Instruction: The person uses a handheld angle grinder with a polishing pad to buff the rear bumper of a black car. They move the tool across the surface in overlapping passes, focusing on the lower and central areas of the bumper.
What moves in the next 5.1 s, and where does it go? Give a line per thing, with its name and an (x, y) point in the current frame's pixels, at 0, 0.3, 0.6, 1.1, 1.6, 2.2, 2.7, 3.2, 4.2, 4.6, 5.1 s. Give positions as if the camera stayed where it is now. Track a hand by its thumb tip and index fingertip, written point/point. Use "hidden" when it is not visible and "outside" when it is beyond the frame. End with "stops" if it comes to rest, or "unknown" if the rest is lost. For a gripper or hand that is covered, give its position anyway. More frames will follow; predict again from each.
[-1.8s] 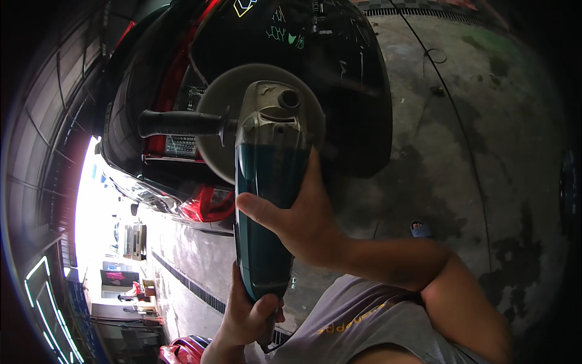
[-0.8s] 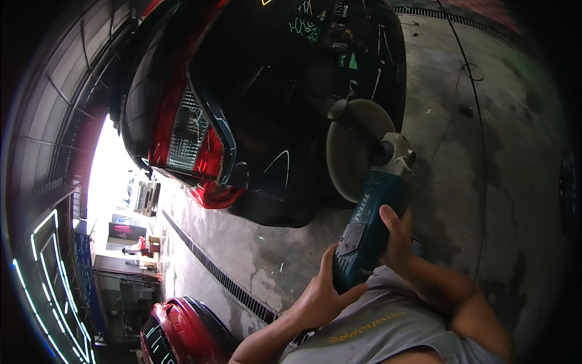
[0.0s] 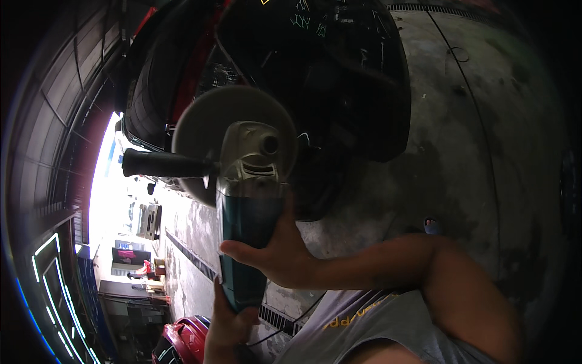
teal angle grinder with polishing pad: (250, 189) (273, 190) (245, 187) (320, 115) (270, 169) (236, 188) (214, 185) (265, 111) (329, 149) (411, 126) (396, 150)
left hand: (254, 306)/(224, 270) (257, 310)/(249, 268) (244, 307)/(229, 266) (314, 257)/(295, 224) (277, 299)/(249, 260) (230, 293)/(206, 253) (221, 296)/(199, 255) (283, 246)/(254, 217) (384, 270)/(336, 253) (438, 221)/(401, 194) (428, 242)/(389, 218)
right hand: (221, 247)/(275, 171) (237, 245)/(303, 174) (217, 244)/(279, 172) (292, 148)/(330, 110) (244, 226)/(282, 166) (205, 251)/(239, 193) (190, 248)/(235, 176) (235, 152)/(275, 96) (339, 194)/(354, 122) (430, 138)/(414, 140) (409, 178)/(401, 163)

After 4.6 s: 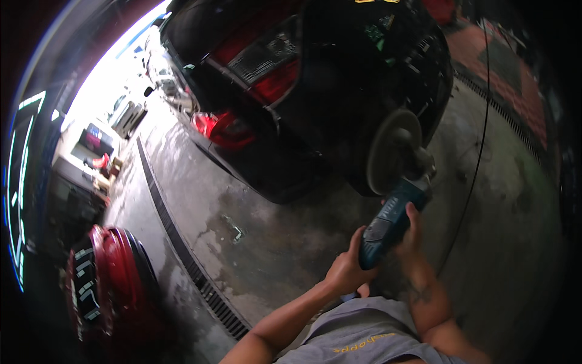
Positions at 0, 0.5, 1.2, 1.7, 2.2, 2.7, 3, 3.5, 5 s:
teal angle grinder with polishing pad: (403, 185) (379, 195) (378, 200) (399, 203) (435, 170) (447, 147) (439, 155) (435, 140) (434, 156)
left hand: (377, 270)/(360, 230) (360, 281)/(339, 243) (368, 285)/(344, 250) (396, 275)/(370, 247) (434, 229)/(421, 217) (450, 165)/(435, 148) (458, 178)/(445, 179) (461, 155)/(446, 154) (469, 170)/(451, 167)
right hand: (411, 204)/(398, 196) (375, 224)/(376, 208) (375, 233)/(369, 214) (392, 247)/(390, 229) (441, 201)/(435, 188) (459, 184)/(448, 165) (460, 189)/(439, 175) (468, 178)/(459, 174) (472, 163)/(458, 171)

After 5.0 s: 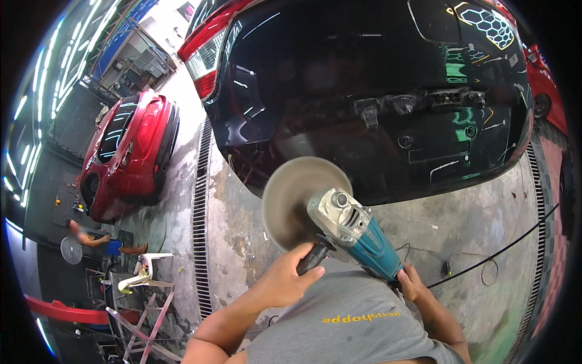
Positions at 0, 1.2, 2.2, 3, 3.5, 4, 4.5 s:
teal angle grinder with polishing pad: (344, 224) (354, 182) (353, 173) (345, 233) (260, 197) (319, 232) (304, 216)
left hand: (320, 269)/(318, 247) (323, 235)/(325, 217) (326, 234)/(326, 215) (313, 277)/(312, 252) (219, 227)/(223, 203) (271, 264)/(283, 238) (259, 252)/(265, 219)
right hand: (398, 273)/(388, 263) (451, 239)/(441, 247) (459, 233)/(448, 240) (363, 293)/(366, 280) (274, 266)/(297, 245) (307, 296)/(315, 282) (304, 292)/(322, 274)

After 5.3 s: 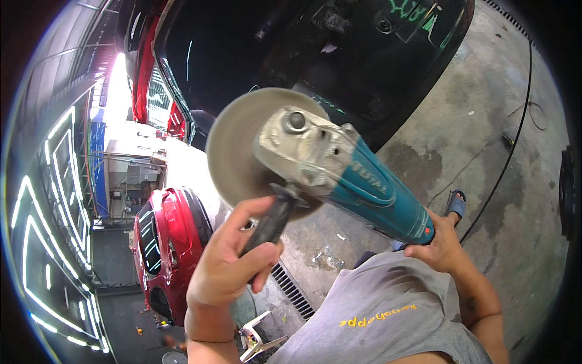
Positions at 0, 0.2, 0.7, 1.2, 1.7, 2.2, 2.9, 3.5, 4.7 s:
teal angle grinder with polishing pad: (320, 164) (385, 168) (390, 157) (439, 114) (427, 111) (429, 113) (422, 82) (429, 79) (410, 179)
left hand: (276, 248)/(272, 202) (357, 237)/(353, 199) (372, 221)/(364, 181) (419, 155)/(410, 131) (407, 157)/(393, 133) (428, 169)/(410, 146) (431, 139)/(408, 121) (434, 138)/(409, 120) (401, 227)/(392, 211)
right hand: (401, 258)/(411, 217) (429, 261)/(436, 236) (446, 224)/(433, 213) (486, 194)/(466, 194) (482, 187)/(465, 183) (498, 176)/(492, 170) (513, 129)/(506, 117) (513, 138)/(504, 126) (428, 224)/(431, 211)

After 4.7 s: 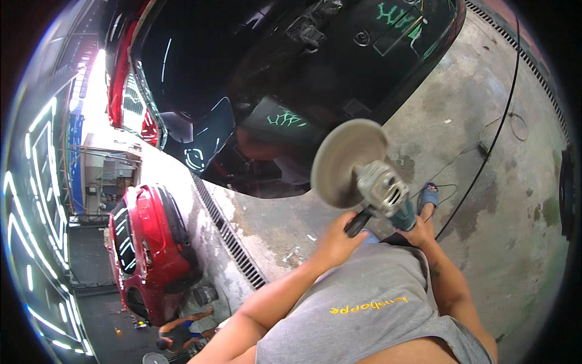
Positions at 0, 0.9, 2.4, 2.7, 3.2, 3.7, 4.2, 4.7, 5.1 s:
teal angle grinder with polishing pad: (377, 187) (313, 195) (401, 131) (448, 86) (462, 28) (461, 30) outside outside outside
left hand: (365, 234)/(357, 218) (292, 246)/(287, 224) (405, 177)/(395, 166) (462, 111)/(447, 98) (480, 44)/(464, 37) (485, 50)/(469, 44) (485, 25)/(470, 18) (480, 7)/(466, 4) (485, 3)/(470, 2)
right hand: (395, 230)/(398, 217) (348, 241)/(347, 228) (473, 161)/(458, 146) (496, 127)/(483, 120) (512, 71)/(500, 73) (514, 62)/(504, 62) unknown

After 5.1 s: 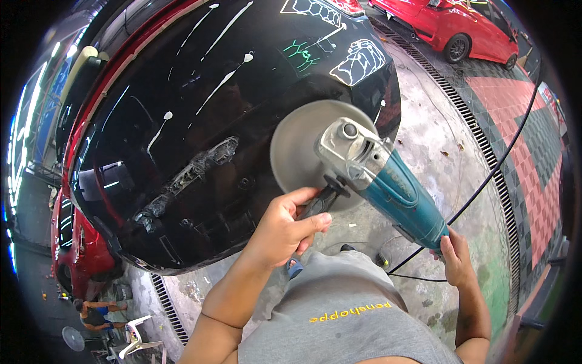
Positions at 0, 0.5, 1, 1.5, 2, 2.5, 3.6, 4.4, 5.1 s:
teal angle grinder with polishing pad: (362, 162) (336, 175) (244, 239) (340, 194) (311, 198) (298, 199) (338, 221) (347, 182) (347, 176)
left hand: (329, 220)/(329, 196) (318, 236)/(313, 214) (241, 282)/(237, 268) (326, 246)/(319, 230) (304, 257)/(296, 239) (290, 257)/(283, 238) (307, 272)/(303, 249) (312, 237)/(308, 218) (314, 240)/(308, 221)
right hand: (443, 235)/(430, 238) (424, 231)/(416, 229) (349, 253)/(353, 234) (394, 258)/(402, 230) (392, 256)/(405, 222) (379, 256)/(393, 222) (356, 282)/(362, 276) (382, 250)/(389, 242) (384, 250)/(392, 241)

